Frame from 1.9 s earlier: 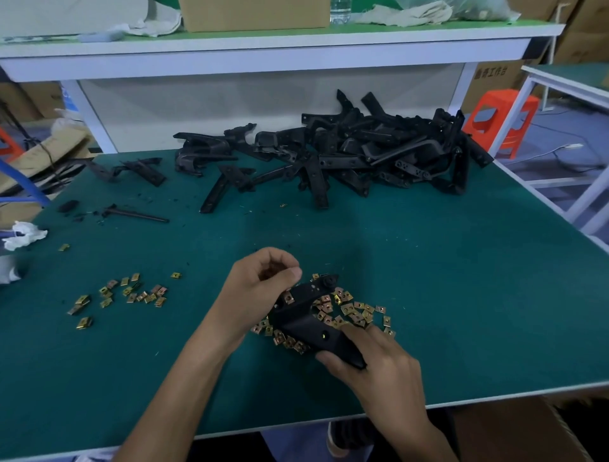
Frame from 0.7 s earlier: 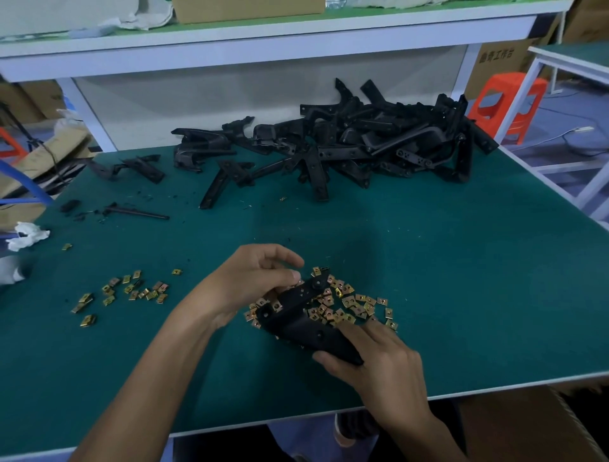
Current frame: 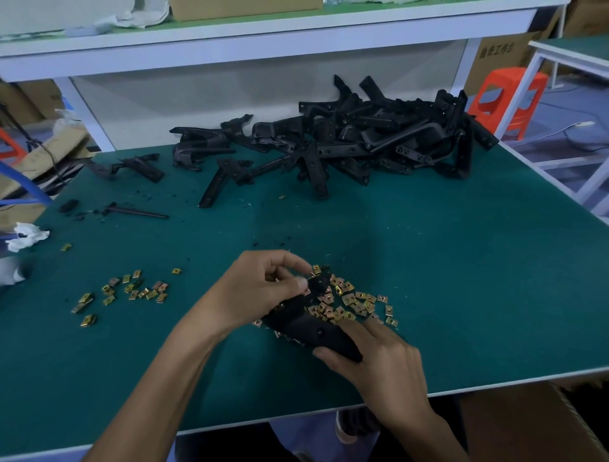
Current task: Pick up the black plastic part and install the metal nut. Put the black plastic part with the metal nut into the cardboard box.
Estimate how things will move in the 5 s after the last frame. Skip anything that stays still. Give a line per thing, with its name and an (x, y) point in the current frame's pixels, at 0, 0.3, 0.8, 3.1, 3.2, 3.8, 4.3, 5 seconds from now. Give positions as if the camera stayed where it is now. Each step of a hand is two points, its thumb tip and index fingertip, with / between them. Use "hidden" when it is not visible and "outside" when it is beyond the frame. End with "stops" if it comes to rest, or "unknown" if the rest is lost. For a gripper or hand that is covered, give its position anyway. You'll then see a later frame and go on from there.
black plastic bracket: (304, 326) (318, 314) (559, 461) hidden hidden hidden hidden hidden
bunch of black plastic brackets: (206, 150) (206, 150) hidden hidden hidden hidden (284, 196) (284, 196)
brass clip nut: (306, 290) (318, 273) (603, 425) hidden hidden hidden hidden hidden
left hand: (303, 277)/(311, 272) (302, 260)/(319, 261) (403, 312)/(403, 305) unknown
right hand: (321, 346)/(338, 329) (328, 335)/(345, 316) outside unknown

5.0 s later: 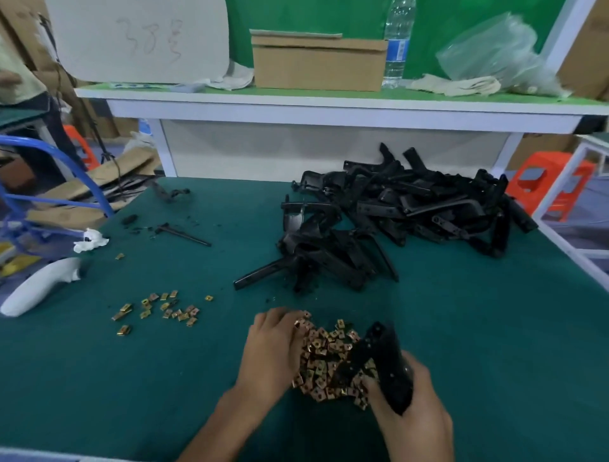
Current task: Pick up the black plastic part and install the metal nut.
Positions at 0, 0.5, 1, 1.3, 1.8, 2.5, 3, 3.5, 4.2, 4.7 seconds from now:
black plastic bracket: (385, 360) (387, 369) (363, 366) (361, 363) (359, 364) (359, 365) (354, 367) (381, 360) (373, 361) (372, 363)
brass clip nut: hidden hidden hidden hidden hidden (326, 370) (340, 381) hidden hidden hidden
left hand: (302, 324)/(302, 309) (312, 311)/(309, 315) (313, 318)/(316, 308) (314, 349)/(328, 351) (321, 362)/(334, 374) (322, 362)/(334, 377) (336, 373)/(341, 387) (329, 316)/(333, 314) (331, 324)/(337, 316) (333, 329)/(342, 321)
right hand: (360, 388)/(387, 358) (356, 386)/(383, 349) (345, 392)/(370, 349) (350, 391)/(367, 357) (347, 398)/(366, 355) (347, 392)/(368, 352) (345, 399)/(363, 358) (363, 389)/(385, 355) (361, 390)/(379, 354) (362, 389)/(379, 355)

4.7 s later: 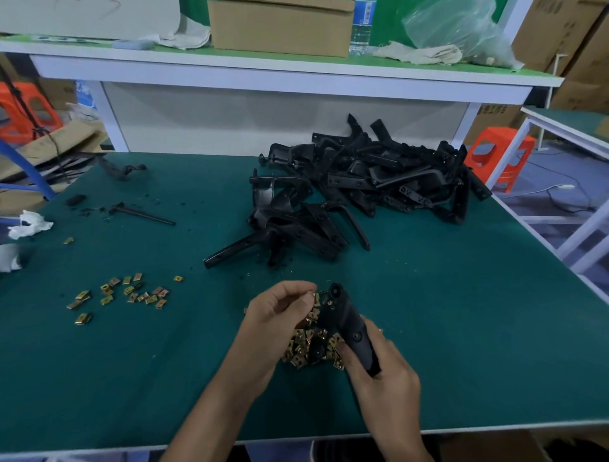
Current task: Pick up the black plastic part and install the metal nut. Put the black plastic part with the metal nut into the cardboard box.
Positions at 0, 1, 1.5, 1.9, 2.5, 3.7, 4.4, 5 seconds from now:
black plastic bracket: (349, 326) (341, 332) (410, 374) outside hidden hidden hidden hidden
black plastic bracket: (240, 246) (240, 246) (240, 246) (240, 246) (240, 246) (410, 331) (370, 325) (363, 323)
brass clip nut: (315, 298) (322, 312) (397, 339) hidden hidden hidden hidden hidden
left hand: (311, 297)/(319, 288) (319, 306)/(322, 284) (397, 332)/(406, 325) (459, 421)/(481, 421) (268, 276)/(265, 264) (322, 294)/(326, 290) (322, 291)/(336, 288) (342, 327)/(355, 315)
right hand: (341, 351)/(355, 318) (331, 352)/(348, 319) (395, 399)/(422, 367) outside (384, 346)/(390, 323) (391, 336)/(428, 307) (371, 343)/(392, 308) (366, 342)/(389, 311)

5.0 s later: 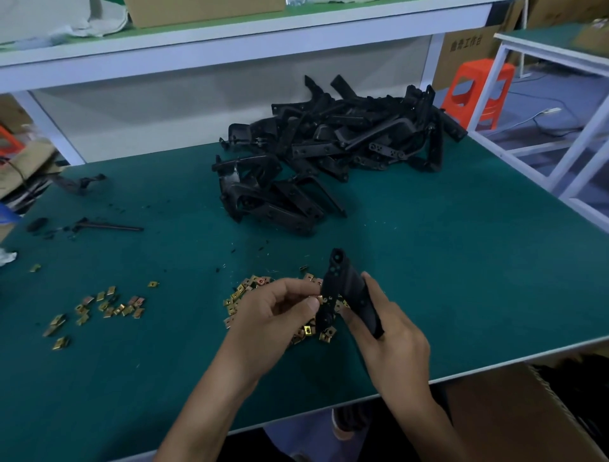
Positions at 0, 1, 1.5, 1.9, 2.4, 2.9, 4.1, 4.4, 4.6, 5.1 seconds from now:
black plastic bracket: (350, 291) (341, 296) (355, 292) (355, 292) (355, 292) (353, 291) (343, 294) (351, 291) (395, 320) outside
brass clip nut: (321, 299) (322, 316) (329, 301) (330, 301) (329, 302) (328, 302) (321, 308) (331, 303) (386, 325) hidden
brass clip nut: hidden hidden hidden hidden hidden hidden (323, 273) (349, 270) (406, 293) hidden
left hand: (315, 302)/(323, 287) (322, 314)/(325, 268) (297, 275)/(295, 281) (297, 273)/(293, 282) (297, 263)/(301, 259) (306, 268)/(315, 266) (320, 272)/(315, 261) (347, 266)/(342, 251) (392, 275)/(397, 270) (425, 328)/(435, 319)
right hand: (345, 311)/(366, 275) (339, 316)/(356, 279) (352, 309)/(369, 275) (352, 310)/(367, 276) (348, 310)/(366, 276) (349, 312)/(365, 277) (344, 311)/(362, 277) (348, 310)/(370, 275) (405, 344)/(439, 307) outside

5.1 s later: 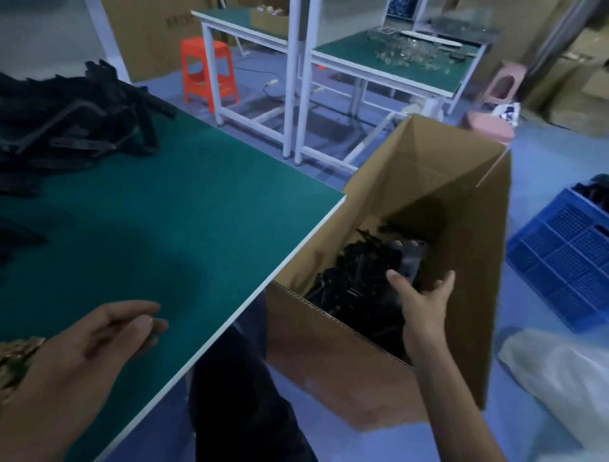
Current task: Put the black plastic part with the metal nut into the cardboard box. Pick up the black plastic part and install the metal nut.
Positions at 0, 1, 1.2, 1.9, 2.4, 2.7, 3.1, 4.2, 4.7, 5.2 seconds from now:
black plastic bracket: outside outside outside (150, 277) (107, 274) (106, 277) (32, 303) (0, 303) outside outside
left hand: (137, 326)/(153, 308) outside outside outside/(2, 332) outside outside outside outside outside outside
right hand: (387, 272)/(446, 266) (125, 340)/(118, 325) (105, 340)/(112, 309) (147, 302)/(146, 304) (128, 311)/(135, 290) (138, 303)/(133, 296) (58, 339)/(76, 304) (33, 344)/(43, 327) outside outside

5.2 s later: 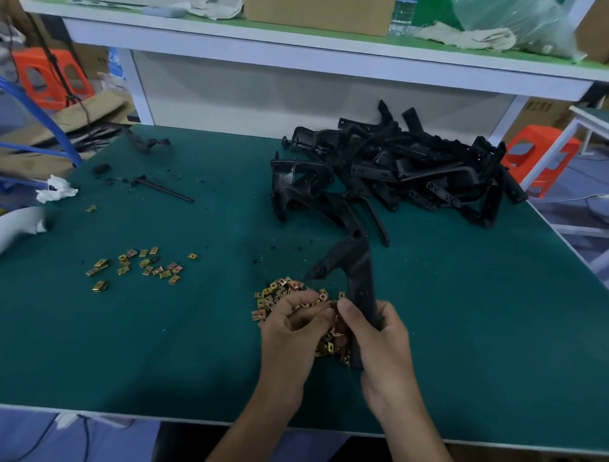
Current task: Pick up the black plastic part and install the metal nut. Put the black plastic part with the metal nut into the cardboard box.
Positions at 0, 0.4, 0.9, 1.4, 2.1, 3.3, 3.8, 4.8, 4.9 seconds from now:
black plastic bracket: (358, 276) (355, 273) (365, 286) (369, 303) (367, 305) (367, 303) (362, 304) outside outside
brass clip nut: (333, 303) (329, 303) (278, 280) (324, 296) hidden (331, 305) (325, 308) (471, 422) outside
brass clip nut: hidden hidden hidden hidden hidden (338, 279) (340, 279) (503, 409) outside
left hand: (332, 312)/(320, 298) (330, 310)/(316, 296) (272, 283)/(285, 272) (319, 287)/(325, 299) (337, 297)/(329, 320) (332, 276)/(347, 266) (338, 277)/(343, 261) (442, 344)/(433, 318) (446, 353)/(432, 331)
right hand: (338, 303)/(348, 306) (332, 308)/(343, 304) (366, 311)/(366, 318) (366, 332)/(365, 336) (366, 333)/(366, 342) (370, 331)/(367, 342) (363, 332)/(364, 339) outside outside

